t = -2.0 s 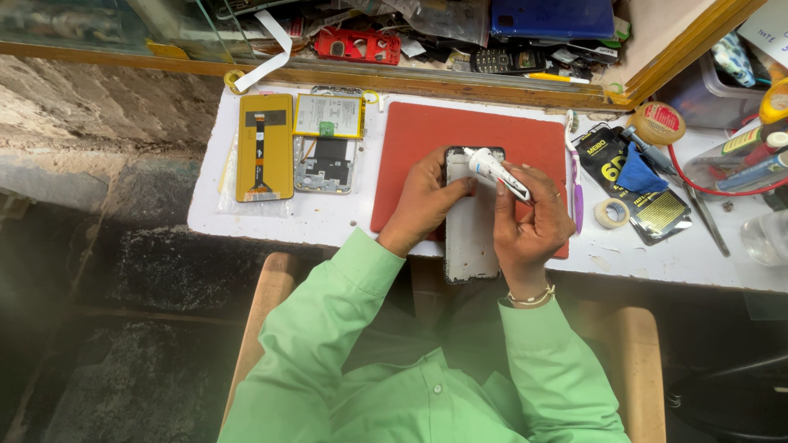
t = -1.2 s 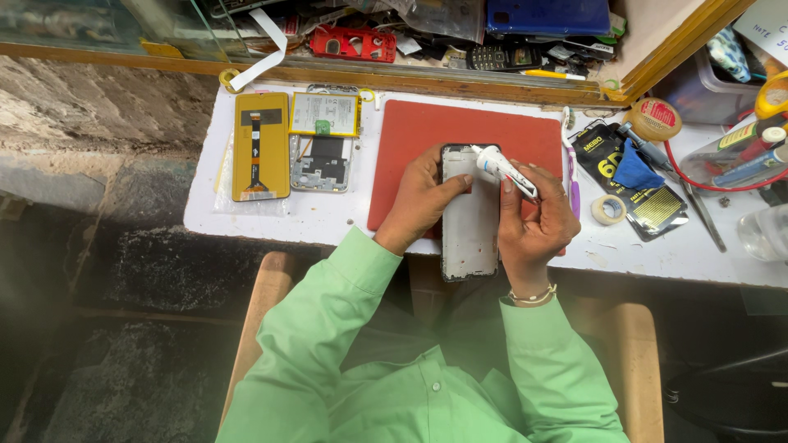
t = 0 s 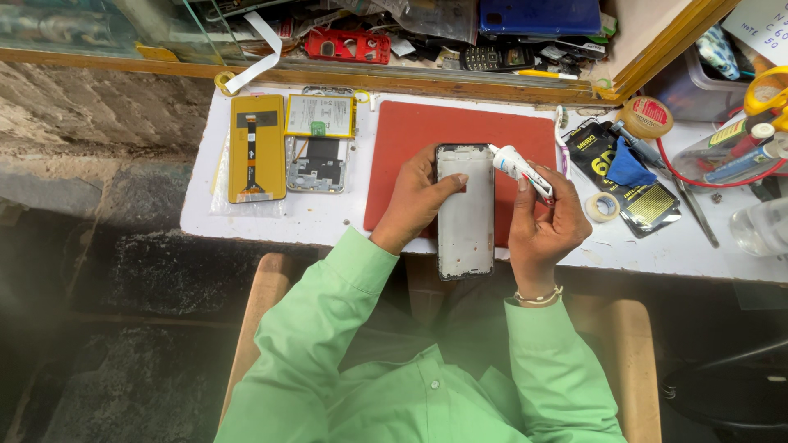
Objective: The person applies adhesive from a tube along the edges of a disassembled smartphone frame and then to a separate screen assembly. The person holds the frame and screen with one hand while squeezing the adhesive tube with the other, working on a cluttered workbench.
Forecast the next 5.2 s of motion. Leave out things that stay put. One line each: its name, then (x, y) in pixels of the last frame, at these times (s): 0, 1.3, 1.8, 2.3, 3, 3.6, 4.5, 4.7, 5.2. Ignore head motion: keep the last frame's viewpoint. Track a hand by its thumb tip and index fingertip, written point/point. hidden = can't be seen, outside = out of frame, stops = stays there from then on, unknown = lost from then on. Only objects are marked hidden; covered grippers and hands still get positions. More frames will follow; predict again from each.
silver smartphone frame with black edges: (465, 210) (464, 212) (464, 212) (464, 211) (463, 198) (481, 175) (481, 182) stops
white adhesive tube: (521, 170) (520, 171) (521, 171) (520, 170) (544, 181) (565, 195) (465, 179) stops
left hand: (463, 178)/(466, 156) (462, 177)/(465, 155) (461, 176)/(465, 154) (460, 176)/(464, 153) (451, 165)/(445, 140) (440, 173)/(425, 152) (441, 196)/(432, 155) stops
right hand: (523, 179)/(537, 167) (521, 181)/(535, 168) (523, 180)/(536, 168) (522, 181)/(536, 168) (547, 190)/(565, 178) (570, 203)/(586, 186) (469, 189)/(482, 176) (463, 188)/(475, 176) (463, 184)/(475, 173)

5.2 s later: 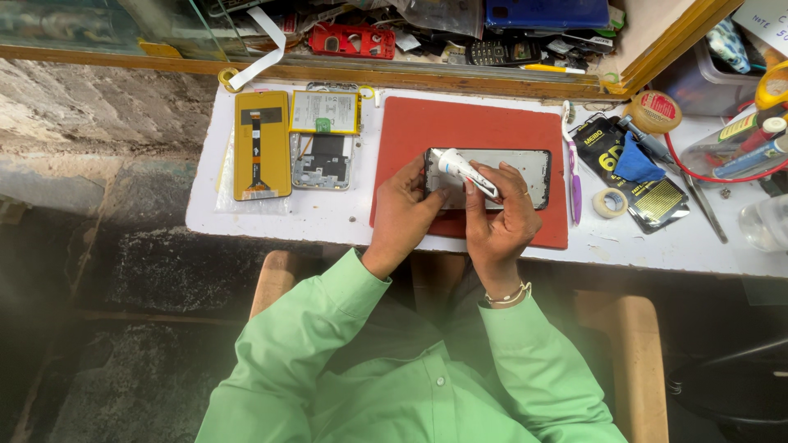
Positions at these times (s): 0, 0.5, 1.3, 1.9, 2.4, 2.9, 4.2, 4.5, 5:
white adhesive tube: (467, 172) (466, 174) (476, 174) (483, 173) (482, 173) (498, 173) (517, 173) (501, 173) (505, 174)
right hand: (468, 180)/(480, 169) (468, 183)/(479, 171) (479, 182)/(491, 170) (486, 182)/(496, 170) (485, 183)/(496, 171) (499, 182)/(510, 171) (519, 182)/(531, 172) (505, 183)/(515, 170) (507, 184)/(518, 171)

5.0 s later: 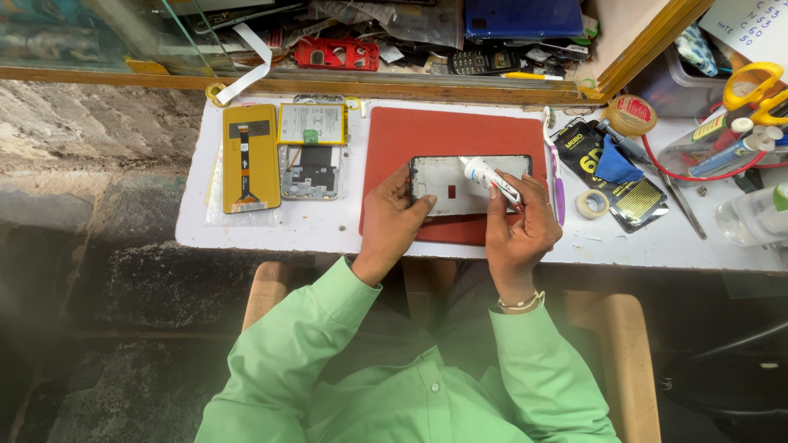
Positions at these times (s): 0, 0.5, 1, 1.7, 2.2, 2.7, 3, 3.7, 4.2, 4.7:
white adhesive tube: (491, 178) (498, 178) (501, 179) (499, 179) (512, 179) (509, 178) (516, 179) (521, 179) (517, 179) (530, 179)
right hand: (493, 188)/(504, 176) (501, 188)/(513, 176) (504, 188)/(513, 176) (500, 187)/(511, 176) (515, 188)/(527, 176) (511, 187)/(523, 175) (517, 186)/(530, 175) (522, 186)/(535, 176) (518, 186)/(531, 175) (530, 186)/(544, 176)

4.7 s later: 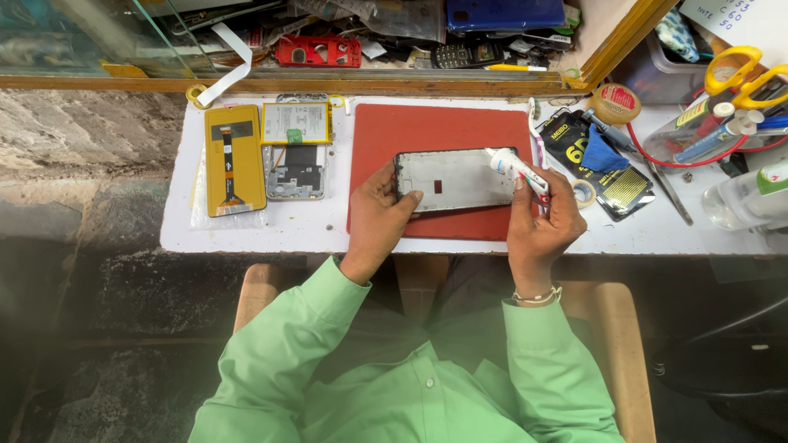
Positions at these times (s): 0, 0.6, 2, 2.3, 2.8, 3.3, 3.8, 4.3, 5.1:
white adhesive tube: (518, 171) (514, 171) (523, 172) (524, 172) (534, 172) (531, 171) (548, 173) (536, 172) (539, 171)
right hand: (518, 178)/(531, 168) (515, 178)/(527, 168) (524, 178)/(538, 168) (524, 178)/(537, 168) (536, 177)/(550, 168) (532, 177)/(545, 167) (550, 178)/(563, 169) (537, 176)/(551, 166) (540, 178)/(553, 167)

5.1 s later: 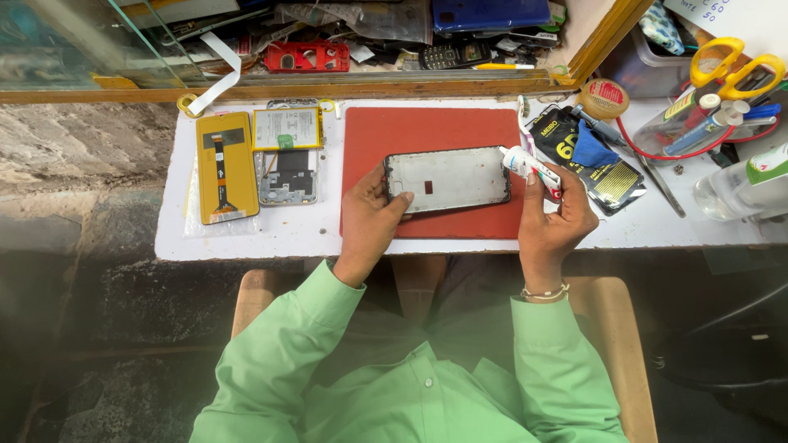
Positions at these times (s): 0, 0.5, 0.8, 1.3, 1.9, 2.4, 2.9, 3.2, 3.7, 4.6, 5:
silver smartphone frame with black edges: (447, 180) (447, 180) (447, 181) (448, 180) (448, 178) (447, 179) (446, 179) (446, 179) (444, 178) (430, 175) (449, 181)
white adhesive tube: (532, 169) (536, 169) (529, 168) (540, 170) (541, 172) (539, 180) (538, 185) (541, 188) (606, 221) (541, 227) (498, 242)
left hand: (409, 196)/(396, 159) (410, 195)/(396, 158) (410, 195)/(396, 158) (409, 194)/(395, 157) (411, 194)/(398, 157) (410, 195)/(397, 157) (409, 194)/(395, 157) (409, 194)/(395, 156) (413, 204)/(369, 148) (432, 225)/(371, 187) (449, 243)/(390, 205)
right hand: (533, 175)/(546, 164) (537, 176)/(551, 164) (530, 174)/(544, 164) (541, 176)/(553, 166) (542, 176)/(554, 169) (542, 184)/(554, 175) (542, 190)/(554, 182) (545, 195)/(559, 187) (619, 229)/(622, 211) (556, 238)/(552, 217) (508, 262)/(504, 231)

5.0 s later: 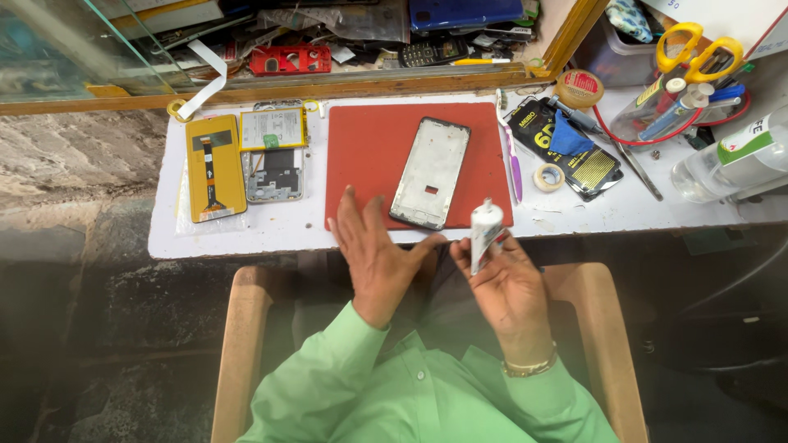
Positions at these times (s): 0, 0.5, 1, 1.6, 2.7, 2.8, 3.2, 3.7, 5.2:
white adhesive tube: (485, 234) (449, 255) (477, 139) (462, 135) (456, 189) (462, 188) (480, 200) (496, 161) (513, 121)
left hand: (437, 236)/(378, 201) (391, 240)/(382, 233) (428, 298)/(422, 286) (421, 274)/(417, 260) stops
right hand: (496, 252)/(491, 222) (465, 266)/(460, 242) (479, 142)/(487, 125) (463, 135)/(468, 123) (458, 192)/(461, 172) (464, 190)/(469, 172) (485, 203)/(488, 183) (500, 163)/(507, 146) (521, 128)/(533, 95)

